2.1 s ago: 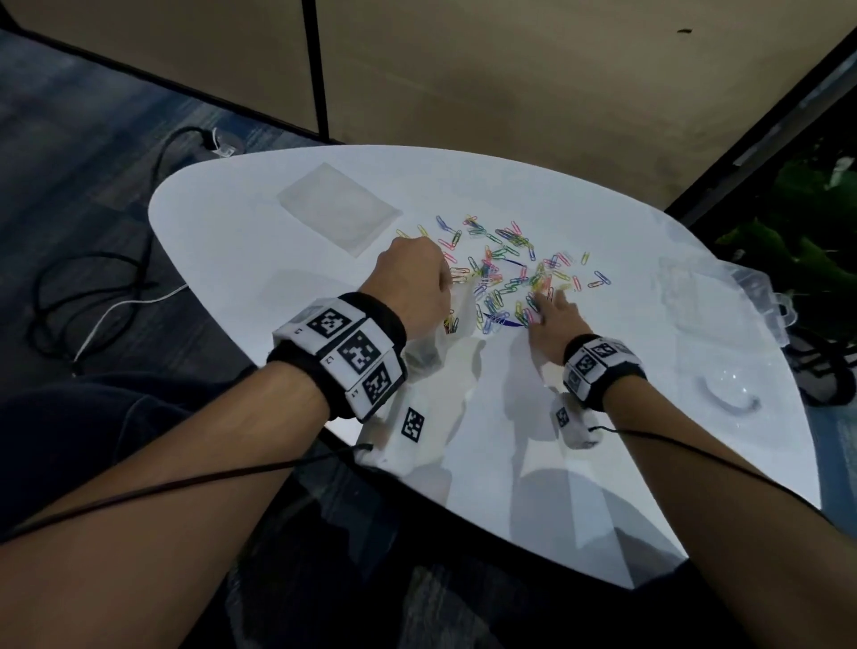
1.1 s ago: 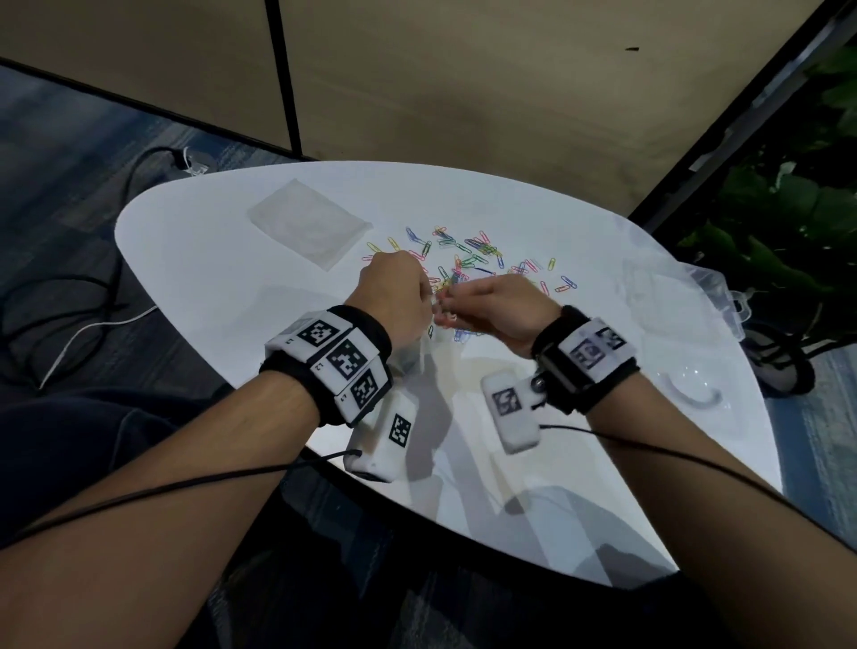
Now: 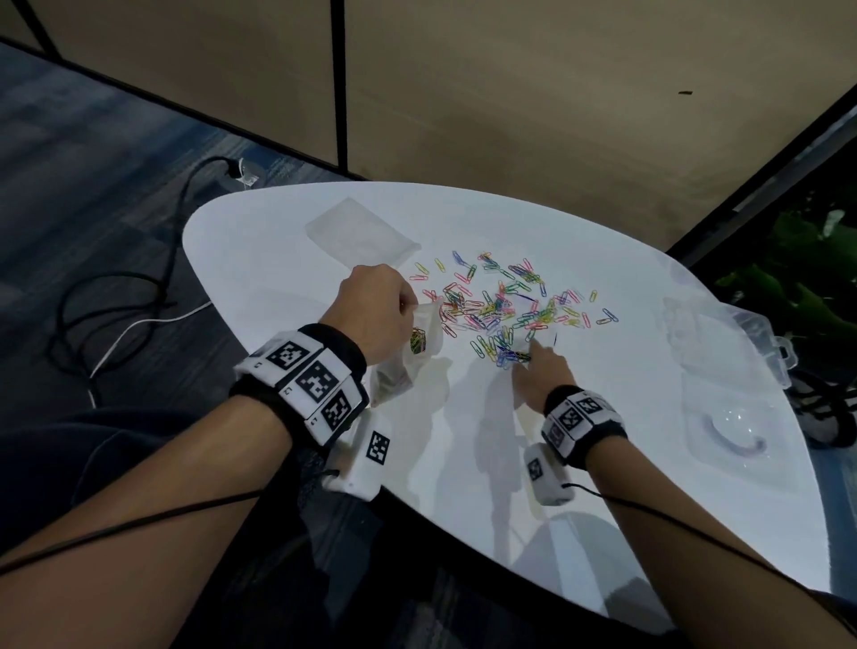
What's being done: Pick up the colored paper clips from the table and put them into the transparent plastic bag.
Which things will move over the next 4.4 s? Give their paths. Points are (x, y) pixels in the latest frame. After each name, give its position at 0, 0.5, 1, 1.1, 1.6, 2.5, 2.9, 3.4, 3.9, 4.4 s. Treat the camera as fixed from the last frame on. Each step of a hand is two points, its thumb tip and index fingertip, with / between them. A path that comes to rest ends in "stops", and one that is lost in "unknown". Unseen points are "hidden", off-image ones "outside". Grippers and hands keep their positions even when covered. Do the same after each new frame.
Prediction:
transparent plastic bag: (411, 353) (408, 352) (423, 350) (425, 357) (400, 363) (393, 346) (398, 348) (394, 362) (366, 330) (365, 325)
left hand: (408, 305)/(419, 312) (401, 306)/(415, 317) (407, 316)/(412, 338) (414, 318)/(424, 340) (403, 306)/(419, 319) (381, 302)/(395, 308) (389, 301)/(401, 310) (396, 301)/(410, 310) (351, 285)/(367, 296) (355, 279)/(368, 287)
right hand: (521, 363)/(533, 345) (517, 354)/(500, 358) (481, 318)/(481, 306) (452, 333)/(450, 323) (427, 331)/(407, 326) (474, 328)/(494, 298) (500, 321)/(495, 319) (418, 323)/(411, 310) (435, 280)/(408, 274) (423, 313)/(411, 287)

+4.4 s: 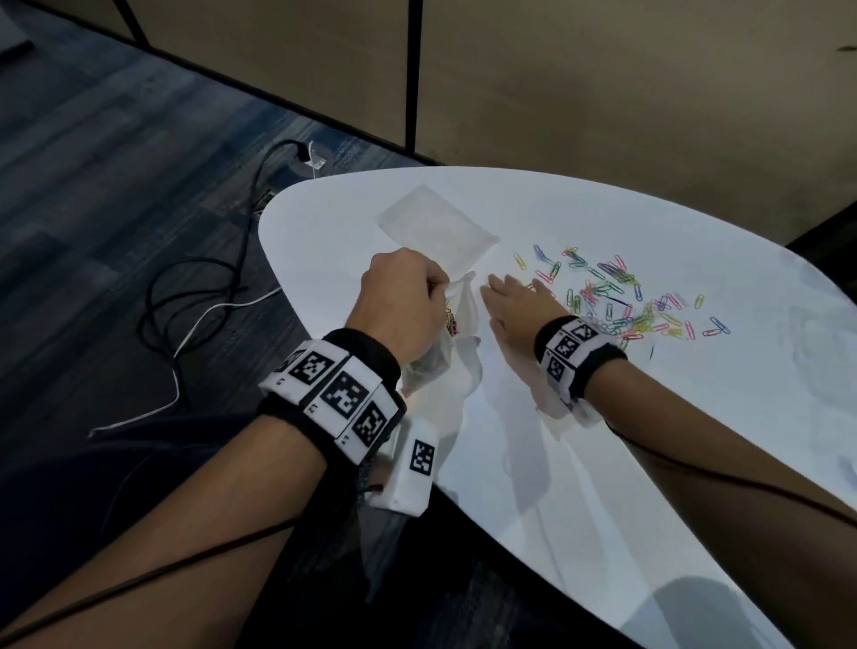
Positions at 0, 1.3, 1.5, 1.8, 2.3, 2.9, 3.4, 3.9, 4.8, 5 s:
transparent plastic bag: (447, 335) (462, 367) (461, 343) (458, 341) (473, 344) (481, 343) (481, 378) (471, 374) (479, 358) (478, 357)
left hand: (438, 283)/(452, 292) (464, 301)/(479, 316) (447, 295)/(466, 309) (440, 298)/(459, 310) (463, 298)/(475, 309) (471, 299)/(485, 307) (489, 314)/(505, 324) (476, 308)/(495, 315) (466, 308)/(479, 313) (466, 310)/(480, 314)
right hand: (499, 314)/(486, 284) (486, 318)/(465, 325) (521, 304)/(480, 296) (521, 336)/(504, 309) (552, 332)/(544, 329) (555, 293)/(552, 283) (500, 322)/(487, 322) (499, 333)/(479, 337) (590, 340)/(580, 344) (599, 337)/(595, 335)

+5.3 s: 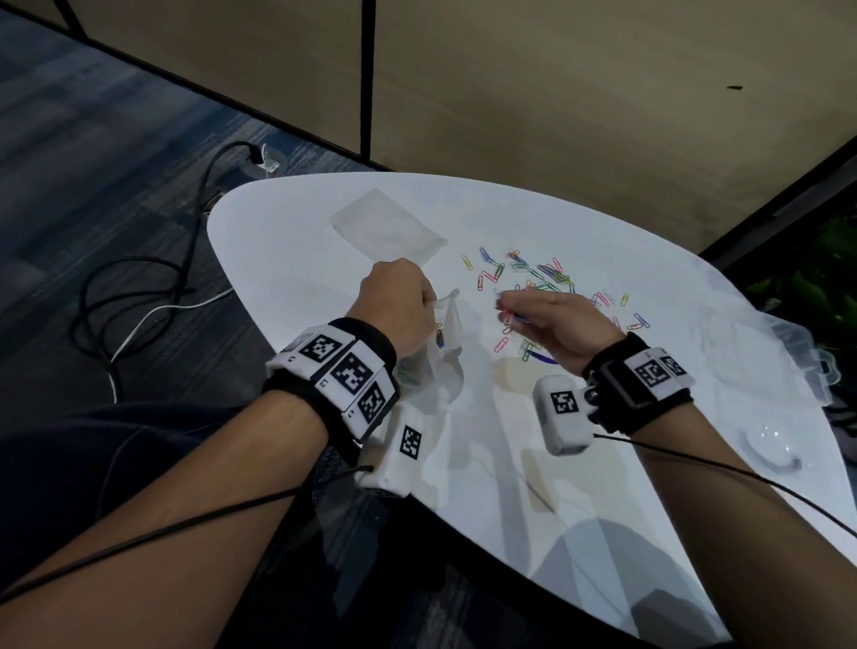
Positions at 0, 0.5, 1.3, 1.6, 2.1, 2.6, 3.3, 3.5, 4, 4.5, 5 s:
transparent plastic bag: (438, 347) (472, 344) (477, 348) (475, 350) (495, 344) (477, 320) (473, 314) (467, 314) (450, 314) (440, 305) (419, 298)
left hand: (423, 301)/(436, 310) (466, 300)/(477, 310) (470, 304)/(481, 314) (472, 303)/(482, 314) (485, 304)/(494, 317) (473, 270)/(481, 282) (476, 266)/(483, 270) (466, 269)/(474, 270) (443, 270)/(454, 277) (428, 260)/(442, 268) (407, 255)/(421, 264)
right hand: (511, 302)/(503, 299) (514, 309)/(492, 299) (577, 318)/(572, 318) (577, 321)/(578, 322) (545, 305)/(535, 305) (562, 279)/(541, 273) (538, 312)/(540, 276) (551, 299)/(549, 300) (528, 261)/(519, 255) (501, 260)/(487, 254) (458, 268)/(465, 254)

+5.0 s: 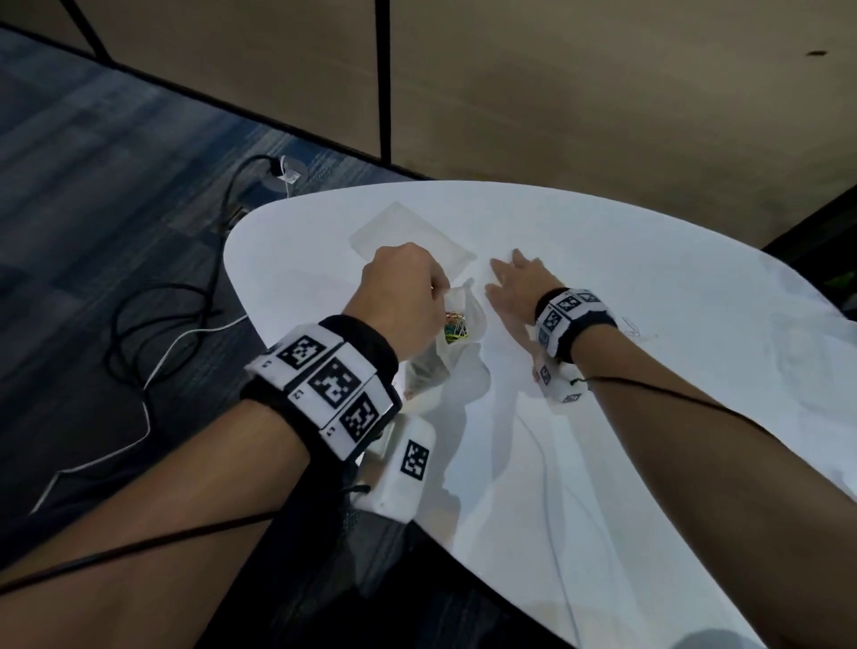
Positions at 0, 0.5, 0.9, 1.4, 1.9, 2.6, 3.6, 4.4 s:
transparent plastic bag: (447, 337) (450, 348) (466, 346) (450, 360) (456, 343) (459, 345) (492, 377) (493, 348)
left hand: (432, 290)/(447, 298) (435, 294)/(451, 298) (450, 296)/(469, 303) (453, 296)/(467, 304) (451, 290)/(464, 294) (456, 295)/(468, 296) (501, 310)/(520, 339) (473, 299)/(496, 305)
right hand: (489, 286)/(496, 268) (564, 324)/(552, 334) (539, 299)/(530, 287) (474, 315)/(459, 328) (492, 300)/(481, 274) (580, 325)/(576, 332) (524, 320)/(515, 344) (603, 339)/(605, 339)

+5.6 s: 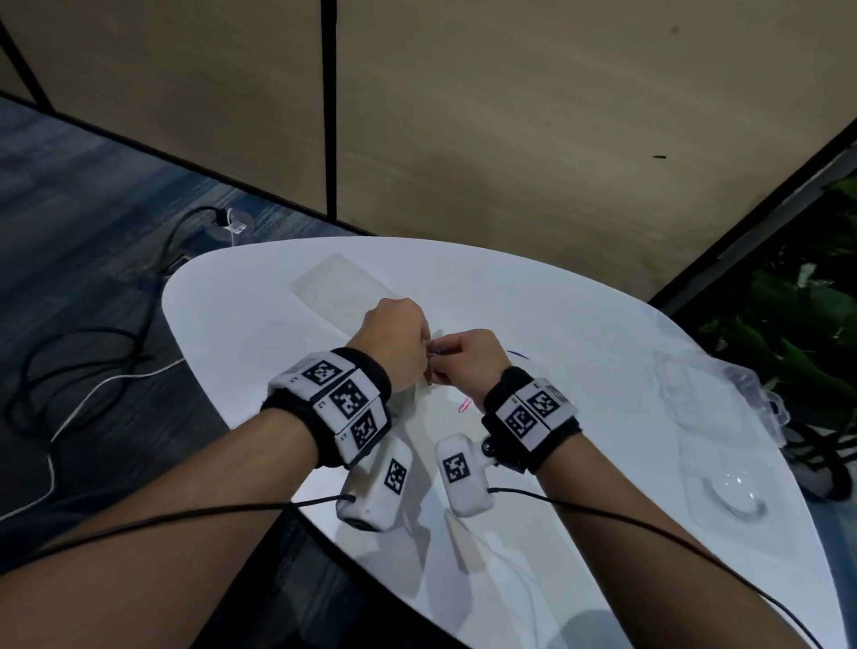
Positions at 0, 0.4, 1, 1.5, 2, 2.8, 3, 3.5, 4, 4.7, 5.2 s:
transparent plastic bag: (406, 395) (408, 391) (392, 373) (398, 375) (406, 376) (392, 387) (396, 385) (400, 369) (408, 369) (411, 375) (413, 380)
colored paper clips: (510, 378) (510, 378) (510, 378) (510, 378) (510, 378) hidden hidden hidden (500, 407) (501, 410) (425, 356)
left hand: (412, 342)/(416, 354) (410, 339)/(425, 347) (367, 333)/(388, 345) (378, 338)/(392, 345) (384, 337)/(402, 350) (389, 329)/(401, 334) (391, 331)/(399, 341) (379, 325)/(392, 332) (389, 329)/(400, 335) (399, 332)/(407, 337) (404, 338)/(415, 341)
right hand: (432, 365)/(418, 358) (430, 359)/(420, 358) (474, 350)/(467, 339) (501, 410)/(487, 383) (512, 375)/(512, 368) (419, 356)/(401, 372) (422, 363)/(403, 372) (454, 371)/(443, 351) (514, 413)/(518, 382) (510, 410)/(499, 411) (434, 365)/(431, 352)

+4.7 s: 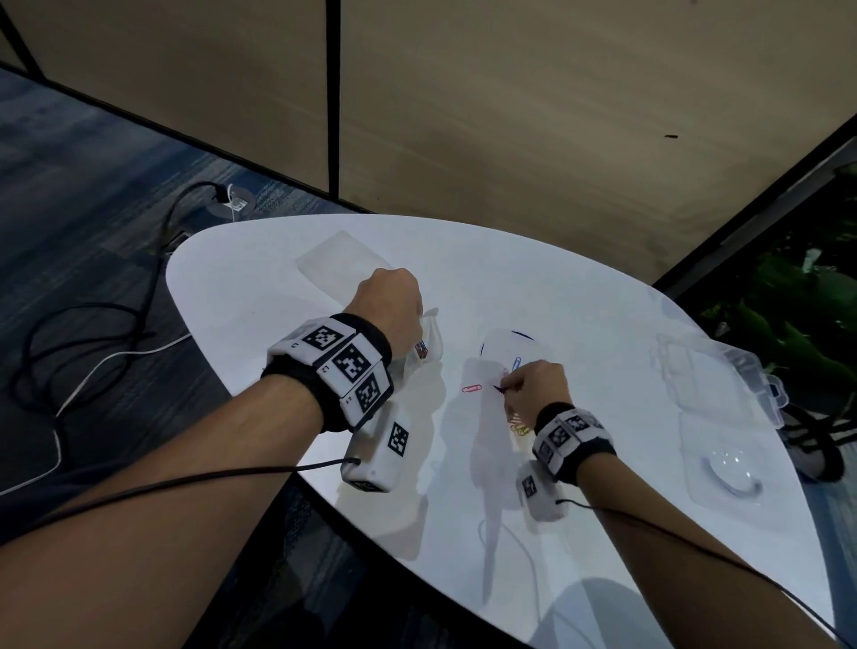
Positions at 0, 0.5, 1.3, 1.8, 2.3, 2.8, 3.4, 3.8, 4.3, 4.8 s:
transparent plastic bag: (419, 352) (421, 357) (413, 353) (418, 356) (429, 365) (405, 377) (414, 358) (419, 360) (423, 367) (424, 374)
colored paper clips: (506, 389) (435, 333) (540, 414) (524, 419) (542, 400) (544, 404) (546, 408) (531, 420) (502, 423) hidden
left hand: (408, 309)/(416, 314) (413, 315)/(423, 318) (397, 311)/(413, 313) (402, 313)/(419, 319) (420, 324)/(434, 325) (412, 321)/(425, 322) (398, 319)/(414, 321) (407, 321)/(421, 326) (411, 324)/(421, 329) (414, 331)/(423, 334)
right hand: (514, 389)/(503, 391) (442, 342)/(439, 329) (467, 436)/(467, 392) (534, 443)/(522, 428) (544, 387)/(544, 396) (428, 348)/(424, 344) (452, 433)/(453, 388) (540, 425)/(552, 400) (508, 472)/(501, 418) (511, 437)/(502, 436)

